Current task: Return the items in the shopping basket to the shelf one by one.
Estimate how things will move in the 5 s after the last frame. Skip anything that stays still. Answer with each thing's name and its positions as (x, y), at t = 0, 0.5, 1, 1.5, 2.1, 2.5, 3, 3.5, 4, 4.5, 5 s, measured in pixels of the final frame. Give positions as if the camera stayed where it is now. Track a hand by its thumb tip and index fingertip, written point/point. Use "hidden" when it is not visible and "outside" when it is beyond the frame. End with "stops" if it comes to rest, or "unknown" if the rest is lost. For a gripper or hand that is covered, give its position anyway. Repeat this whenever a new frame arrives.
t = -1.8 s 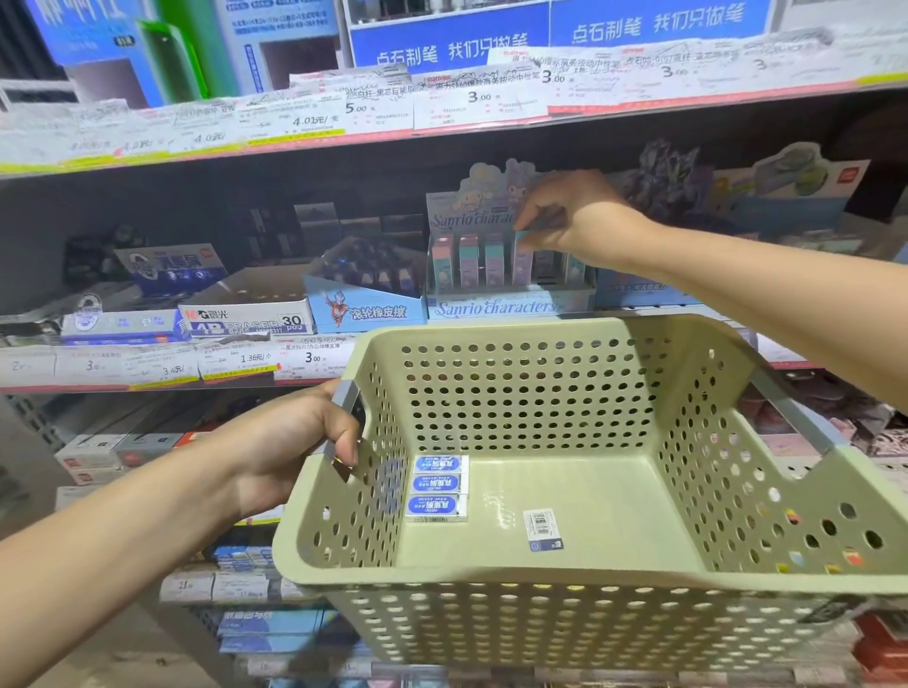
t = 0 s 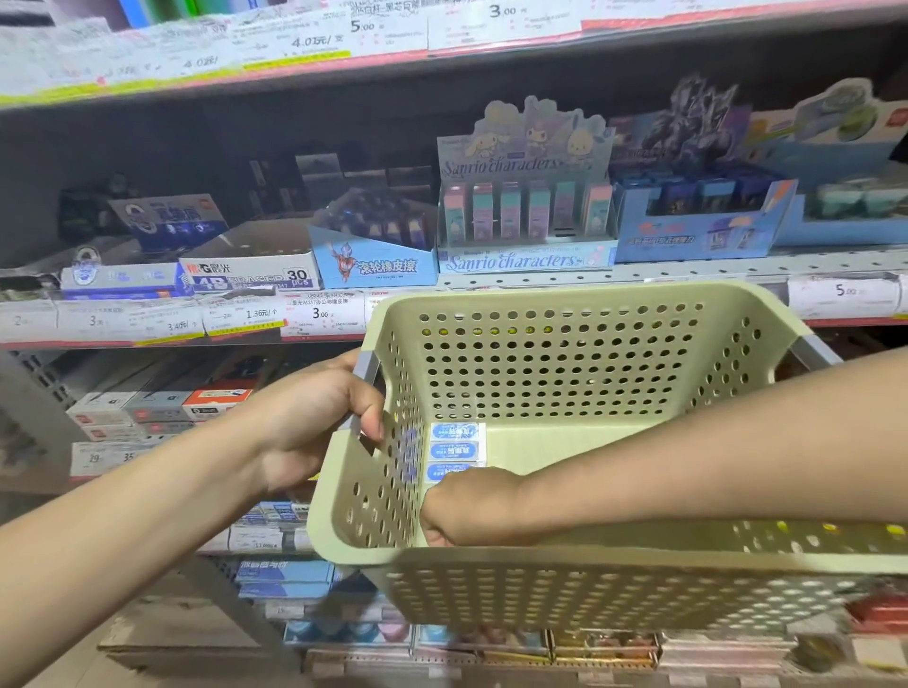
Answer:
pink Sanrio eraser: hidden hidden (433, 521) (478, 399) (563, 201) (571, 191) (571, 198) (569, 208) stops
pair of yellow erasers: hidden hidden hidden hidden hidden hidden hidden (533, 565) (535, 560) (541, 553) (546, 548)
yellow eraser: hidden hidden hidden hidden hidden hidden hidden (579, 566) (582, 562) (589, 554) (592, 549)
left hand: (372, 439)/(429, 385) (378, 433)/(429, 382) (372, 438)/(419, 381) (359, 433)/(418, 379) (357, 427)/(418, 376) (361, 427)/(421, 374) (363, 434)/(429, 377) (352, 463)/(418, 409) (354, 454)/(425, 395) (365, 449)/(424, 393) (361, 447)/(420, 385)

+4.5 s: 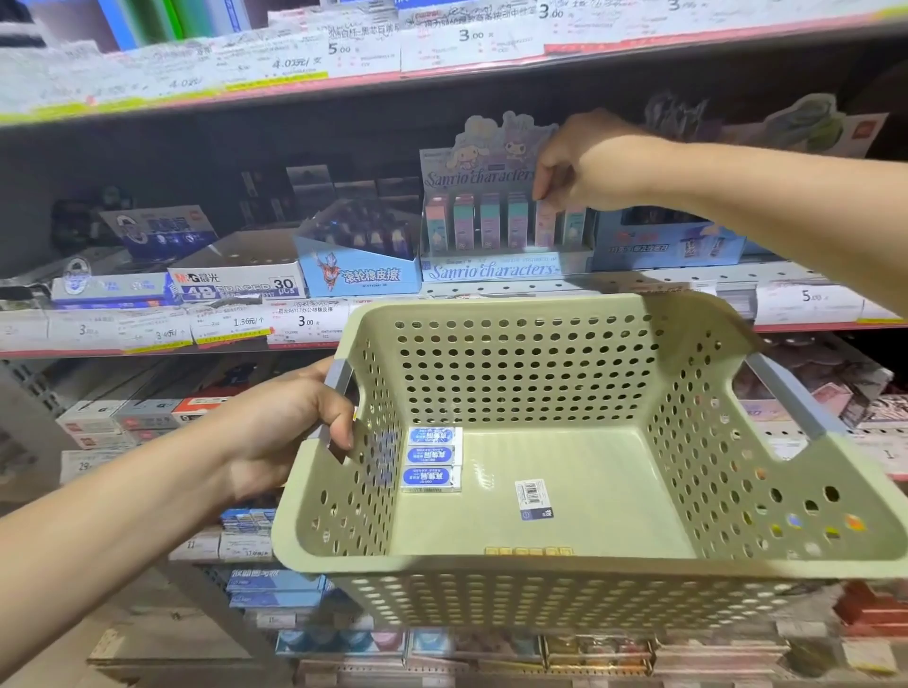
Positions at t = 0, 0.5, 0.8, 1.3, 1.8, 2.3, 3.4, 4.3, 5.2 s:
green perforated plastic basket: (562, 461) (561, 457) (559, 460) (478, 472) (289, 526) (228, 502) (1, 494) (61, 457) (45, 449)
pink Sanrio eraser: (545, 218) (546, 220) (547, 222) (528, 225) (507, 228) (507, 228) hidden hidden hidden
pair of blue and white erasers: (431, 467) (435, 464) (433, 469) (339, 489) (103, 534) (189, 504) outside (79, 261) (96, 265)
blue and white eraser: (434, 436) (436, 434) (432, 438) (353, 453) (150, 491) (99, 482) outside outside outside
pair of yellow erasers: (514, 552) (519, 548) (516, 553) hidden hidden hidden hidden outside outside
yellow eraser: (559, 552) (564, 548) (560, 551) hidden hidden hidden hidden (17, 537) outside
left hand: (343, 452)/(403, 397) (339, 450)/(400, 390) (332, 457)/(395, 394) (236, 474)/(316, 407) (49, 507)/(166, 440) outside/(118, 420) outside outside outside
right hand: (547, 203)/(539, 200) (542, 203)/(536, 200) (540, 197)/(540, 206) (422, 267)/(422, 269) (237, 541)/(253, 492) (205, 527)/(235, 496) outside (101, 267)/(138, 244) (121, 264)/(130, 254)

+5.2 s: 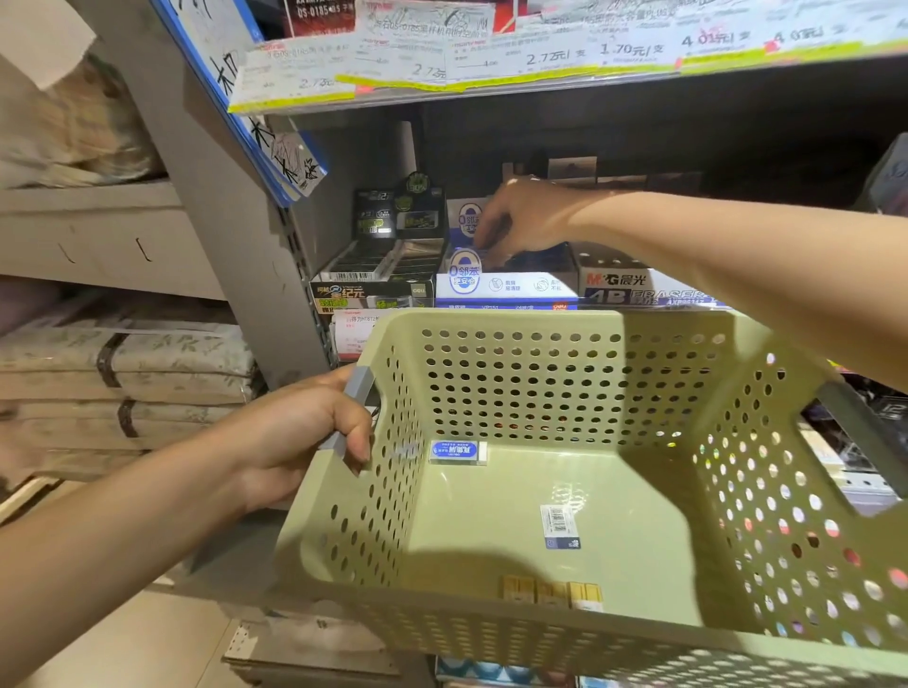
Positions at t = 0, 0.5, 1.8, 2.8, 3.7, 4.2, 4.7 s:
green perforated plastic basket: (593, 492) (587, 495) (597, 496) (604, 496) (594, 493) (594, 526) (683, 541)
blue and white eraser: (458, 451) (450, 456) (460, 453) (494, 245) (496, 261) hidden hidden
pair of yellow erasers: (535, 592) (528, 592) (535, 595) (546, 600) (535, 594) (521, 623) (621, 646)
yellow eraser: (586, 596) (576, 596) (586, 601) (598, 605) (586, 600) (572, 636) (678, 661)
left hand: (351, 465)/(431, 394) (348, 469)/(428, 397) (350, 476)/(428, 398) (347, 477)/(425, 394) (345, 471)/(423, 388) (353, 471)/(430, 424) (431, 493)/(507, 428)
right hand: (479, 260)/(472, 249) (472, 201)/(476, 222) (461, 450)/(466, 443) (487, 255)/(482, 243) (489, 263)/(480, 258) (537, 342)/(536, 354) (601, 617)/(525, 587)

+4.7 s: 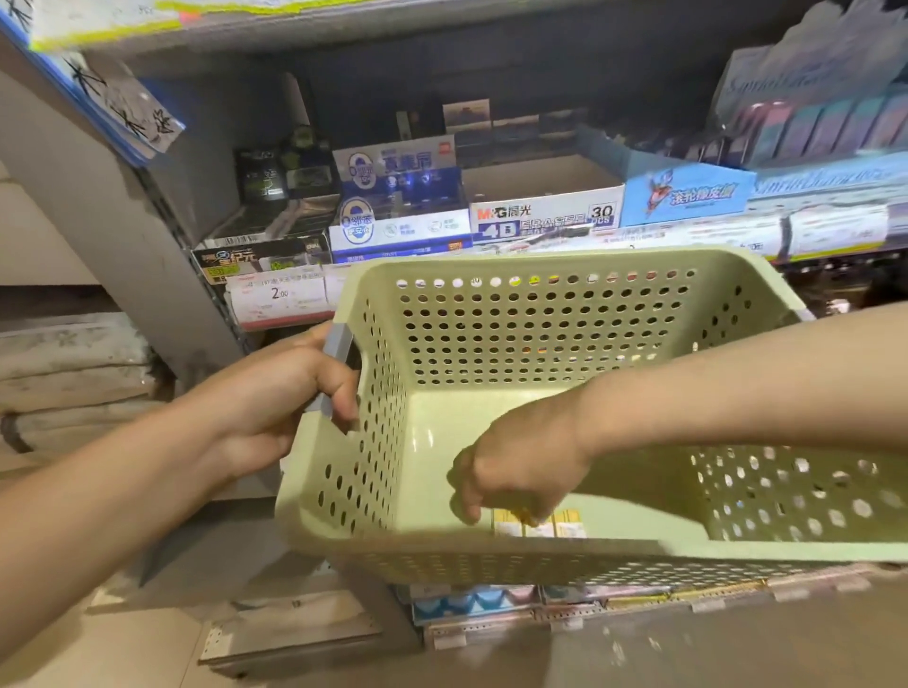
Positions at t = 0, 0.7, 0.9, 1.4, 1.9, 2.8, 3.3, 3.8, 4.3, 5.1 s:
green perforated plastic basket: (567, 428) (627, 410) (628, 414) (623, 415) (620, 405) (618, 401) (624, 399) (621, 398) (621, 390) (625, 389)
pair of yellow erasers: (524, 525) (571, 522) (569, 524) (537, 522) (526, 509) (508, 497) (494, 266) (511, 166) (505, 188) (523, 181)
yellow eraser: (569, 525) (639, 509) (636, 515) (629, 511) (620, 497) (624, 493) (631, 485) (631, 486) (636, 478) (638, 475)
left hand: (337, 430)/(408, 360) (408, 421)/(466, 352) (410, 422)/(464, 356) (400, 419)/(458, 352) (395, 403)/(452, 345) (405, 409)/(460, 353) (403, 406)/(464, 341) (398, 406)/(454, 344) (396, 402)/(456, 346) (401, 402)/(465, 339)
right hand: (525, 518)/(459, 509) (587, 520)/(525, 513) (579, 518)/(522, 508) (563, 523)/(490, 490) (549, 510)/(487, 486) (514, 486)/(481, 480) (516, 261)/(478, 263) (514, 156)/(503, 155) (508, 177)/(493, 190) (514, 182)/(504, 157)

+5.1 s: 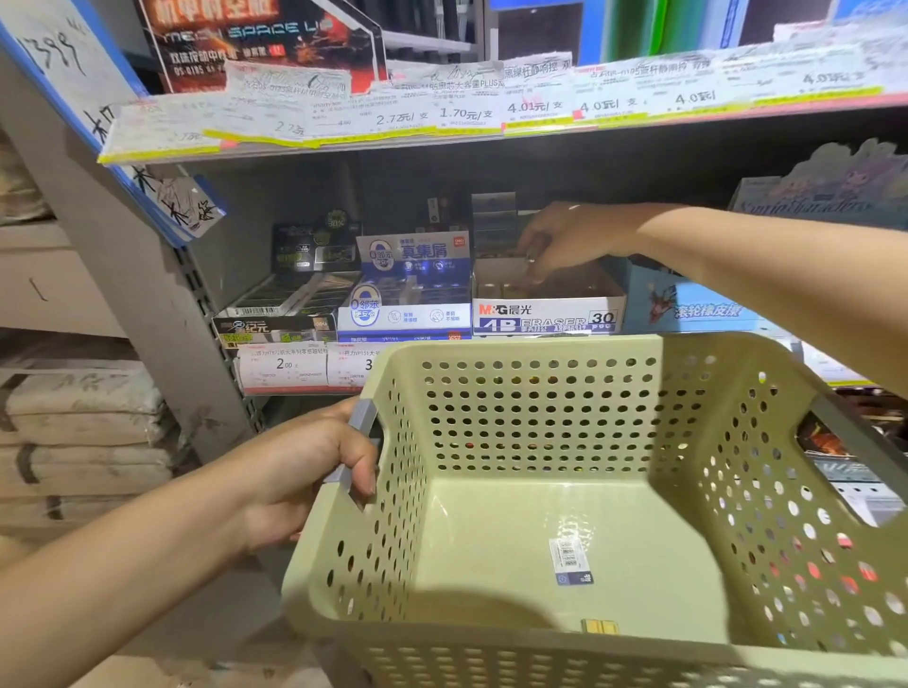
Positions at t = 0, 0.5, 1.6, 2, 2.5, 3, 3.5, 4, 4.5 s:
yellow eraser: (600, 627) (597, 632) (592, 636) (590, 639) (602, 630) (621, 640) (594, 561) (527, 352) (572, 266)
left hand: (361, 505)/(441, 440) (357, 514)/(444, 449) (364, 504)/(437, 445) (365, 512)/(435, 452) (360, 514)/(435, 435) (371, 523)/(441, 435) (367, 518)/(440, 440) (355, 516)/(434, 440) (351, 516)/(429, 440)
right hand: (521, 278)/(515, 252) (541, 284)/(524, 266) (511, 278)/(509, 288) (547, 545)/(534, 533) (568, 634)/(576, 616) (590, 607)/(590, 600) (546, 567)/(550, 538) (536, 359)/(520, 360) (561, 273)/(558, 271)

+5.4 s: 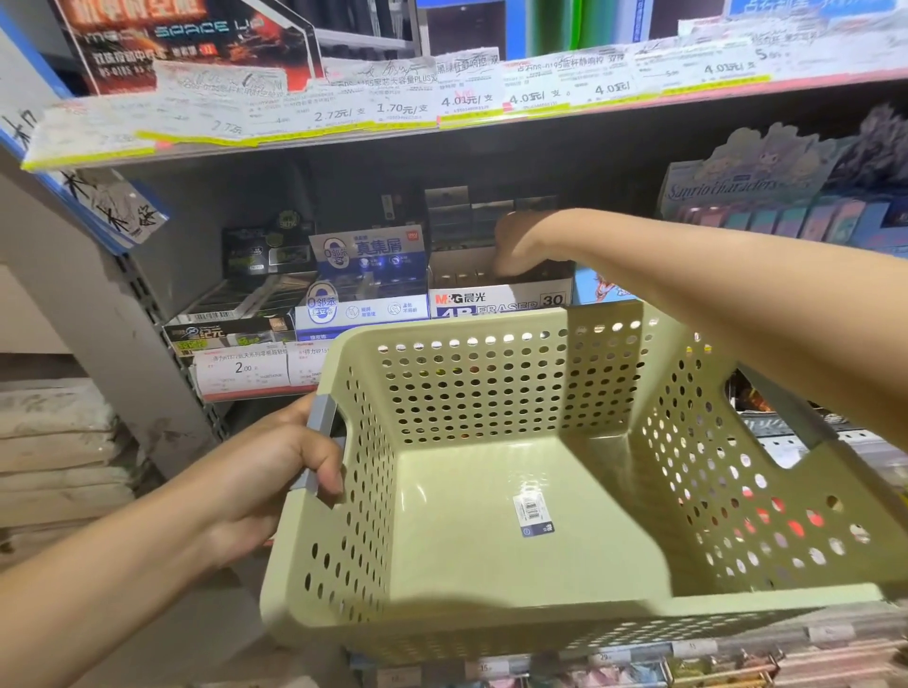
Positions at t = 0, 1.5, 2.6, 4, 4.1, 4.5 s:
green perforated plastic basket: (553, 478) (447, 606) outside outside outside outside
left hand: (321, 508)/(394, 428) (160, 670)/(258, 530) outside/(340, 665) outside outside outside
right hand: (496, 267)/(504, 258) (568, 503)/(540, 413) outside/(646, 593) outside outside outside

